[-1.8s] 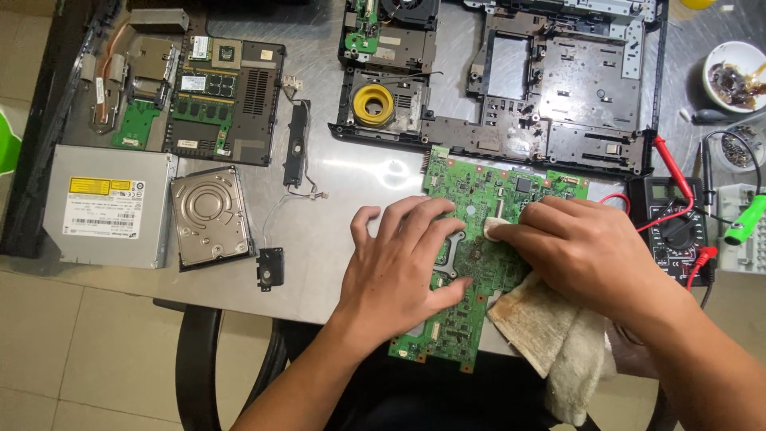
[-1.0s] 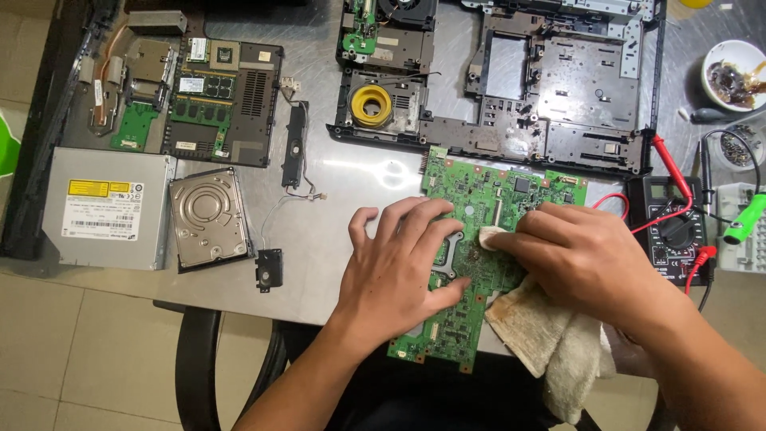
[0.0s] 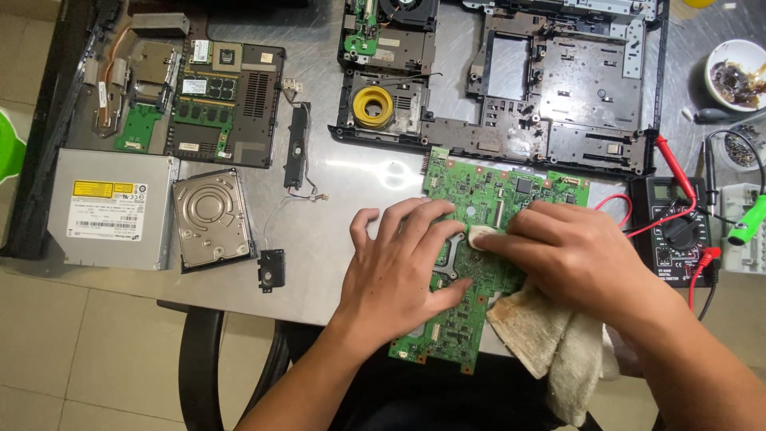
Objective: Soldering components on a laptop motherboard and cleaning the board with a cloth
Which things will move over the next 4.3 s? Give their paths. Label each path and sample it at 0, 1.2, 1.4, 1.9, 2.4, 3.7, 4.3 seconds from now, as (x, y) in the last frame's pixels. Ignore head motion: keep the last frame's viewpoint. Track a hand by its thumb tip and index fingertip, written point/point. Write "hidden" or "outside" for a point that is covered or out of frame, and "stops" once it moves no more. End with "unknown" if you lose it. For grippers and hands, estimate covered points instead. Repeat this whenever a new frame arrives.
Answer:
stained off-white cloth: (553, 335) (561, 339) (554, 340) (750, 360) outside (552, 314) (610, 347)
left hand: (465, 285)/(458, 227) (469, 285)/(470, 234) (469, 288)/(478, 245) (470, 297)/(473, 258) (468, 293)/(471, 255) (470, 283)/(466, 237) (474, 283)/(473, 246)
right hand: (506, 246)/(483, 236) (536, 363)/(538, 315) (536, 380)/(538, 328) outside outside (558, 293)/(552, 272) (646, 387)/(653, 362)

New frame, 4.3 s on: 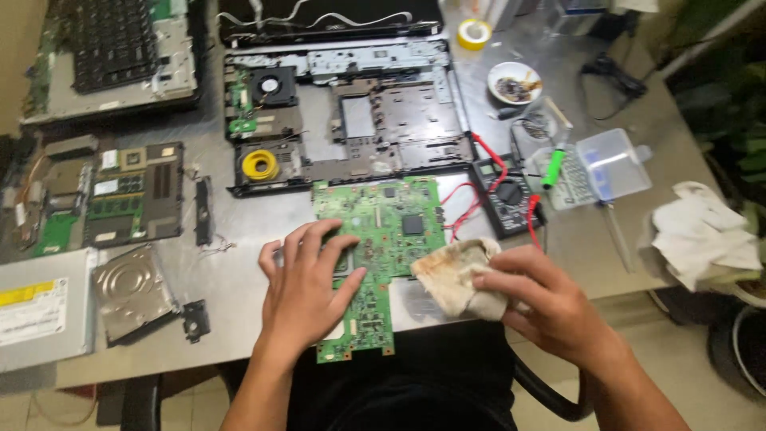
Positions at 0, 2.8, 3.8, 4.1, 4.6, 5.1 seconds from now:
green and black soldering iron: hidden (487, 151) (445, 174) (451, 178) stops
left hand: (363, 273)/(355, 244) (336, 255)/(319, 216) (348, 190)/(341, 155) (350, 199)/(342, 159) (346, 199)/(345, 165) (345, 197)/(347, 166)
right hand: (494, 301)/(485, 278) (535, 128)/(516, 115) (474, 126)/(469, 127) (470, 132)/(484, 152) (476, 133)/(475, 147) (472, 138)/(482, 157)

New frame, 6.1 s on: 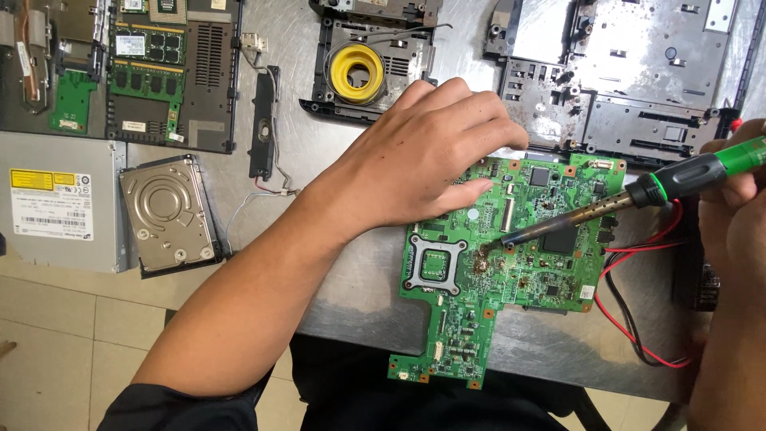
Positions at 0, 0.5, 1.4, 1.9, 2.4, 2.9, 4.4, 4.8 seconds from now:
green laptop motherboard: (494, 255) (494, 255) (494, 255) (494, 255) (494, 255) (494, 255) (462, 250) (482, 193)
green and black soldering iron: (649, 189) (648, 190) (646, 190) (644, 191) (645, 191) outside outside outside
left hand: (486, 184)/(516, 142) (483, 186)/(517, 140) (485, 185)/(515, 141) (483, 186)/(516, 143) (481, 185)/(514, 142) (485, 185)/(527, 134) (356, 289)/(293, 236) (383, 223)/(309, 177)
right hand: (760, 128)/(743, 176) outside/(746, 178) outside/(750, 145) (752, 144)/(749, 137) (763, 131)/(759, 133) outside outside outside

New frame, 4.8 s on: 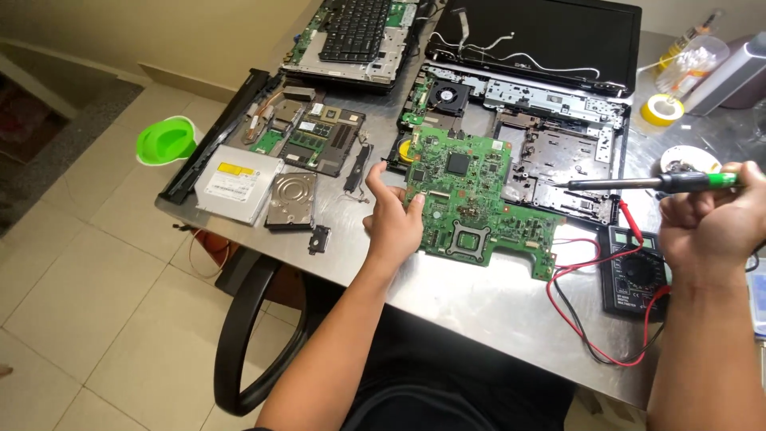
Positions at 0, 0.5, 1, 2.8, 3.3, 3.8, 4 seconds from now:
green and black soldering iron: (668, 183) (621, 189) (604, 215) (610, 271) (578, 235) (583, 244) (568, 225)
left hand: (418, 199)/(388, 168) (425, 201)/(402, 159) (484, 154)/(491, 121) (472, 167)/(475, 122) stops
right hand: (743, 162)/(722, 192) (684, 166)/(675, 174) (657, 204)/(659, 233) (656, 261)/(662, 280) (613, 225)/(619, 247) (614, 236)/(617, 257) (594, 216)/(606, 231)

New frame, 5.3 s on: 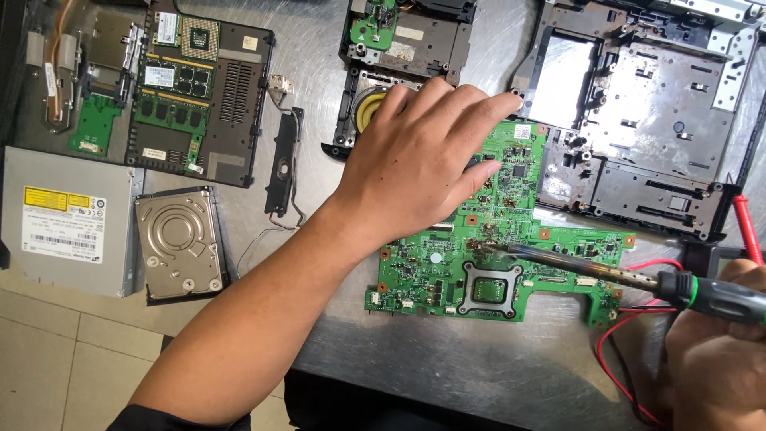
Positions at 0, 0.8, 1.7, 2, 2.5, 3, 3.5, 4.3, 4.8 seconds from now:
green and black soldering iron: (675, 287) (666, 287) (661, 285) (663, 285) (659, 284) (663, 285) (694, 278) outside outside
left hand: (491, 166)/(510, 101) (490, 170)/(507, 104) (491, 169)/(507, 105) (491, 169)/(507, 105) (491, 169)/(507, 105) (491, 169)/(507, 105) (492, 170)/(508, 102) (505, 183)/(524, 126) (519, 164)/(550, 123)
right hand: (752, 292)/(751, 334) outside/(740, 336) outside/(739, 336) outside/(739, 335) outside/(739, 334) outside/(739, 335) outside outside outside

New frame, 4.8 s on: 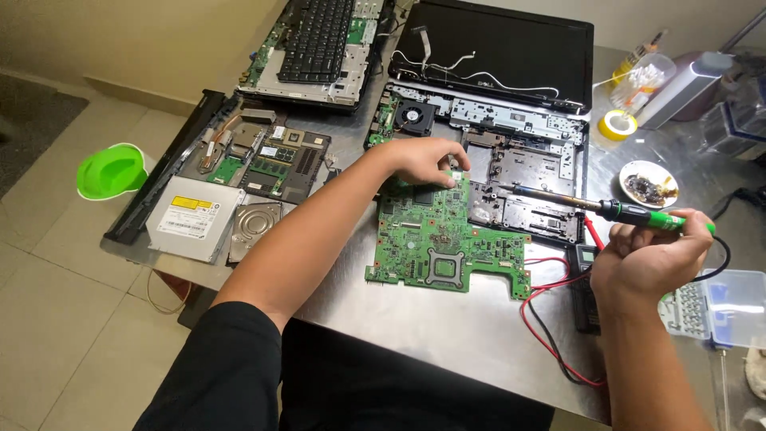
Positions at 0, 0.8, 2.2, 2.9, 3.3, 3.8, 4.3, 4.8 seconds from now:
green laptop motherboard: (444, 235) (434, 256) (435, 248) stops
green and black soldering iron: (613, 211) (616, 205) (546, 220) (557, 254) (564, 274) (557, 268) (553, 268) (580, 270)
left hand: (451, 187)/(466, 171) (375, 236)/(371, 199) (402, 206)/(409, 175) (427, 208)/(438, 181) (427, 218)/(441, 185) (426, 216)/(443, 190) (433, 216)/(438, 198) (434, 219)/(443, 200)
right hand: (685, 218)/(669, 229) (685, 217)/(657, 243) (611, 206)/(597, 212) (613, 246)/(604, 265) (605, 270)/(606, 291) (606, 266)/(603, 287) (606, 260)/(599, 285) (620, 276)/(617, 295)

